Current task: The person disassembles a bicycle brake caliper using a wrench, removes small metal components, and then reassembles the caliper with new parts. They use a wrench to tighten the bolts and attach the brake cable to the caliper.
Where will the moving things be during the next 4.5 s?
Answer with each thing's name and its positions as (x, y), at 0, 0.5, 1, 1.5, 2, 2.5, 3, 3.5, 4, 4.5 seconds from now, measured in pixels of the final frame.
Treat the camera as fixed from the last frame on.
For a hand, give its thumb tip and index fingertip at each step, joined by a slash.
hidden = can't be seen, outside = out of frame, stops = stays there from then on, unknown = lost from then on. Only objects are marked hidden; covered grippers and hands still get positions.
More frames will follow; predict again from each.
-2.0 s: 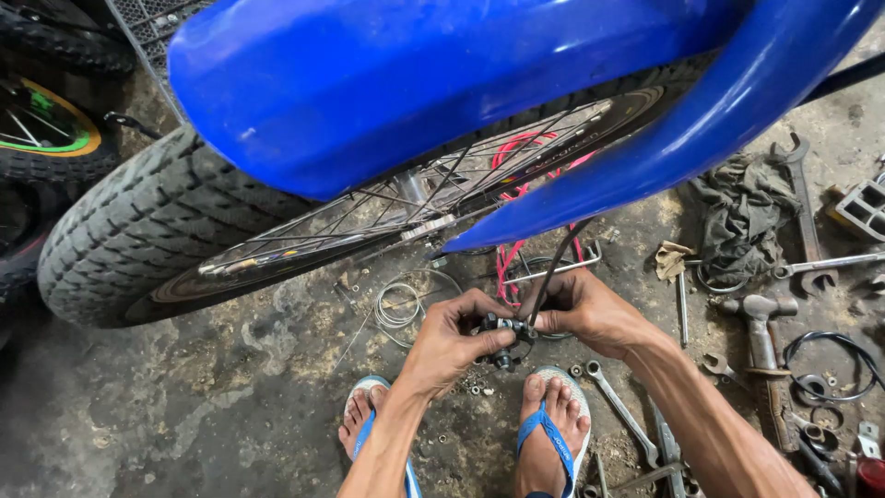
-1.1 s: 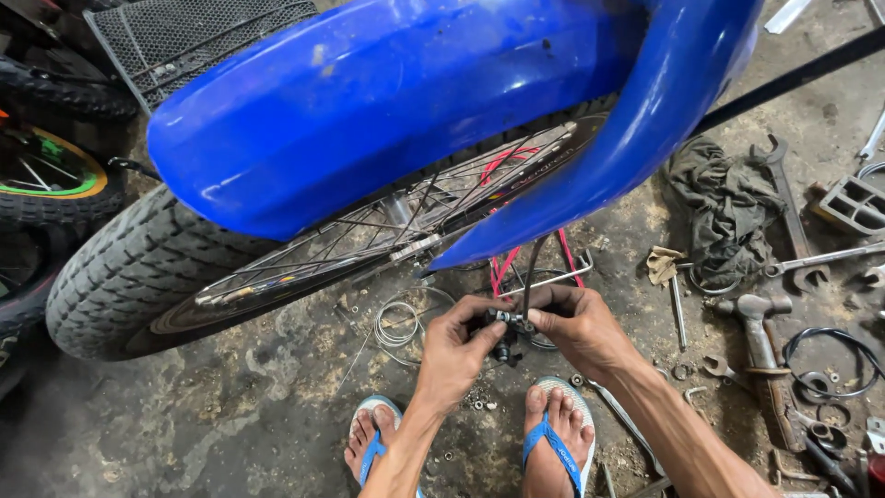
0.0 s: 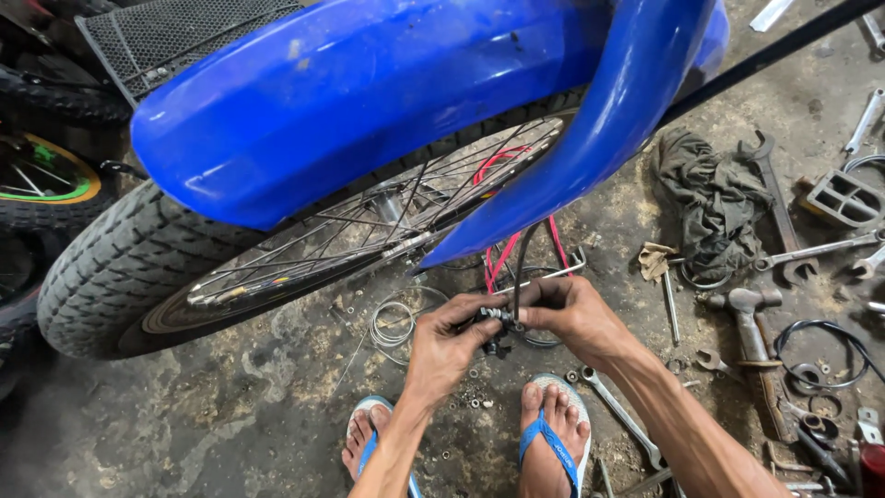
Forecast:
black disc brake caliper: (495, 325) (494, 324) (493, 315) (494, 318) (494, 315) (494, 316) (492, 320) (491, 320) (484, 330) (472, 326)
long silver L-shaped hex key: (545, 277) (545, 277) (545, 277) (545, 277) (545, 277) (545, 277) (545, 277) (545, 277) (532, 286) (553, 310)
left hand: (503, 323)/(503, 302) (499, 320)/(506, 297) (491, 313)/(493, 281) (492, 309)/(497, 294) (498, 317)/(497, 292) (499, 316)/(500, 293) (500, 320)/(498, 299) (497, 320)/(495, 303) (491, 326)/(489, 308) (477, 323)/(474, 305)
right hand: (510, 317)/(514, 309) (511, 320)/(514, 314) (508, 305)/(509, 298) (513, 332)/(514, 303) (512, 317)/(508, 299) (514, 317)/(515, 307) (513, 315)/(510, 305) (505, 321)/(507, 313) (560, 283)/(556, 274) (589, 318)/(574, 317)

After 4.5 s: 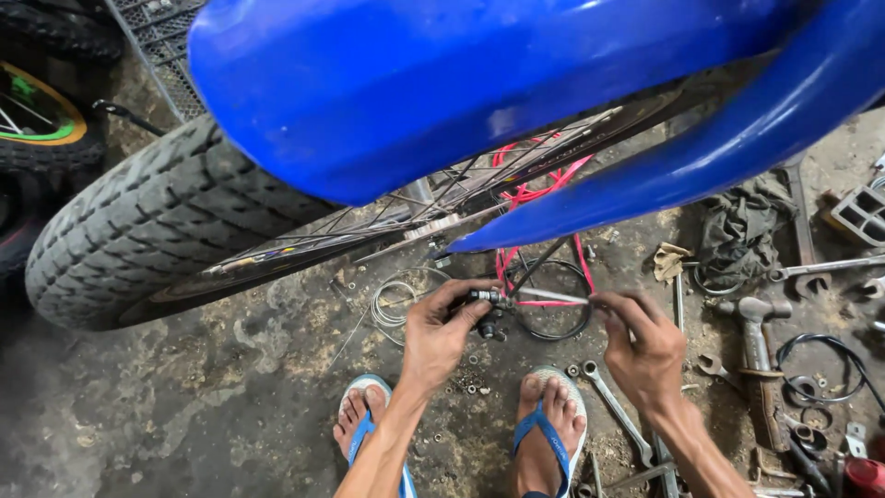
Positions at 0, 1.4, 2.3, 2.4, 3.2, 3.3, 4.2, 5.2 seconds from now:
black disc brake caliper: (488, 307) (482, 309) (479, 315) (484, 317) (487, 316) (487, 315) (472, 306) (483, 288)
long silver L-shaped hex key: (567, 297) (553, 316) (549, 324) (549, 324) (545, 325) (545, 325) (526, 311) (522, 297)
left hand: (493, 305)/(491, 286) (484, 306)/(492, 286) (481, 317)/(491, 295) (483, 317)/(495, 298) (487, 318)/(502, 296) (489, 317)/(500, 292) (476, 304)/(489, 287) (485, 281)/(489, 262)
right hand: (604, 309)/(590, 306) (569, 334)/(574, 306) (565, 334)/(557, 322) (560, 334)/(560, 323) (543, 338)/(556, 327) (545, 331)/(552, 328) (537, 319)/(538, 310) (543, 310)/(537, 301)

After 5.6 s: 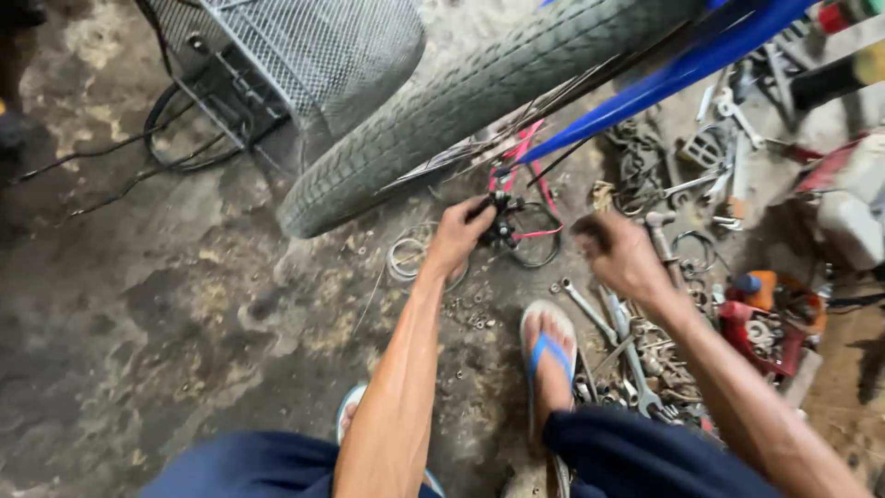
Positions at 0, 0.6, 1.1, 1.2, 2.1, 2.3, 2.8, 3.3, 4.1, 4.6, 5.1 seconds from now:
black disc brake caliper: (499, 219) (512, 237) (536, 247) (533, 248) (537, 253) (537, 254) (533, 256) (535, 255) (557, 264) (545, 257) (543, 255)
long silver L-shaped hex key: (575, 238) (603, 268) (659, 251) (652, 251) (650, 253) (642, 251) (647, 254) (650, 262) (657, 262) (657, 251) (665, 256)
left hand: (498, 209)/(495, 197) (505, 230)/(504, 212) (540, 247)/(541, 230) (537, 247)/(538, 230) (539, 252)/(539, 233) (539, 251)/(539, 234) (529, 251)/(532, 230) (531, 247)/(541, 243) (550, 241)/(567, 253) (531, 232)/(548, 240) (537, 232)/(547, 240)
right hand: (582, 243)/(575, 229) (599, 274)/(586, 260) (643, 250)/(644, 249) (635, 252)/(635, 250) (637, 255)/(662, 243) (634, 253)/(656, 241) (661, 253)/(671, 229) (676, 263)/(689, 252) (717, 236)/(698, 231) (722, 233)/(686, 219) (744, 237)/(697, 242)

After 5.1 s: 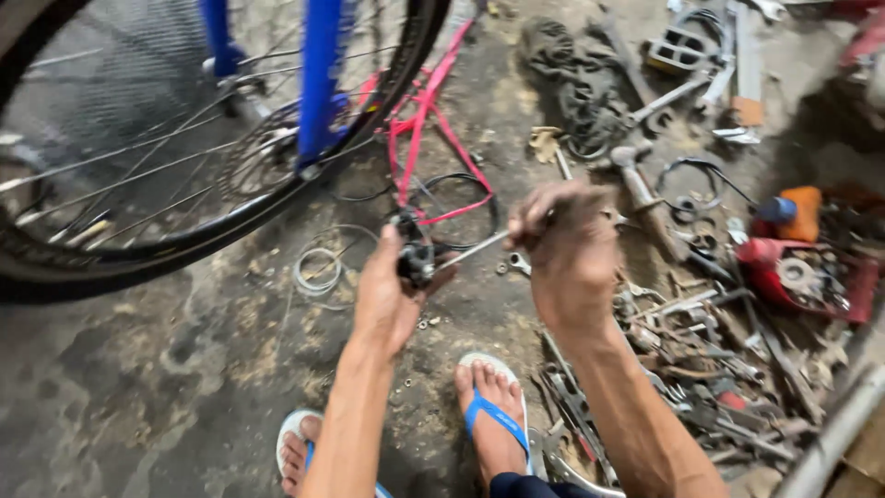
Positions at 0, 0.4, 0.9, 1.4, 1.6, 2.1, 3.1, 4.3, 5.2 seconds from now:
long silver L-shaped hex key: (495, 239) (497, 241) (510, 225) (506, 225) (511, 212) (513, 220) (529, 203) (497, 277) (502, 280)
left hand: (394, 228)/(417, 233) (388, 232)/(417, 230) (379, 231)/(406, 230) (383, 240)/(415, 228) (409, 263)/(418, 226) (435, 282)/(416, 235) (449, 278)/(425, 244) (420, 280)/(399, 238) (423, 285)/(402, 245)
right hand: (595, 191)/(538, 210) (568, 191)/(547, 175) (563, 200)/(551, 155) (458, 248)/(457, 240) (475, 236)/(494, 222) (490, 235)/(495, 220) (501, 225)/(500, 213) (486, 280)/(489, 277) (612, 255)/(614, 249)

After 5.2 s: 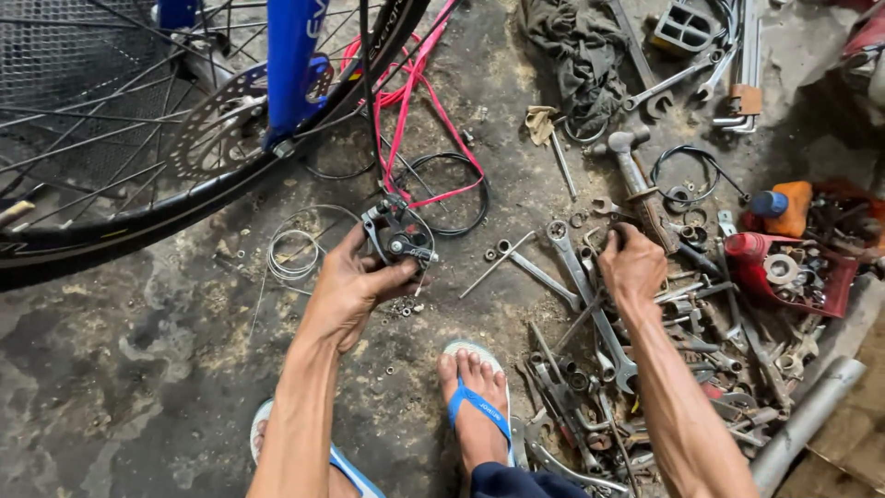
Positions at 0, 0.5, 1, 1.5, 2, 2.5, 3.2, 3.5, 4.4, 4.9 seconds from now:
left hand: (420, 266)/(398, 221) (418, 266)/(396, 222) (415, 262)/(392, 217) (416, 266)/(394, 221) (411, 267)/(400, 223) (410, 265)/(400, 223) (422, 265)/(404, 219) (422, 262)/(401, 218) (423, 253)/(393, 210) (431, 247)/(405, 210)
right hand: (610, 239)/(611, 233) (617, 222)/(621, 214) (605, 216)/(608, 214) (696, 192)/(699, 189) (715, 205)/(709, 186) (702, 197)/(704, 187) (692, 198)/(696, 193) (691, 203)/(694, 199) (443, 258)/(442, 245) (444, 245)/(439, 240)

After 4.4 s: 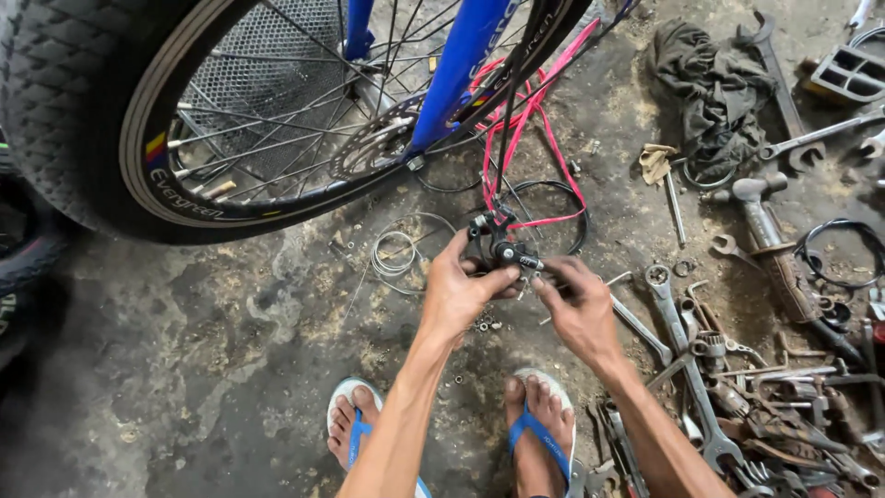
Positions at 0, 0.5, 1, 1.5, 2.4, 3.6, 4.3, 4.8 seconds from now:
left hand: (515, 272)/(492, 227) (524, 268)/(504, 229) (521, 275)/(503, 230) (515, 270)/(495, 225) (506, 267)/(490, 224) (500, 267)/(486, 228) stops
right hand: (533, 281)/(534, 267) (538, 268)/(533, 262) (559, 260)/(549, 252) (549, 285)/(546, 278) (554, 292)/(553, 279) (553, 290)/(550, 285) (522, 299)/(527, 292) (517, 260)/(511, 258)

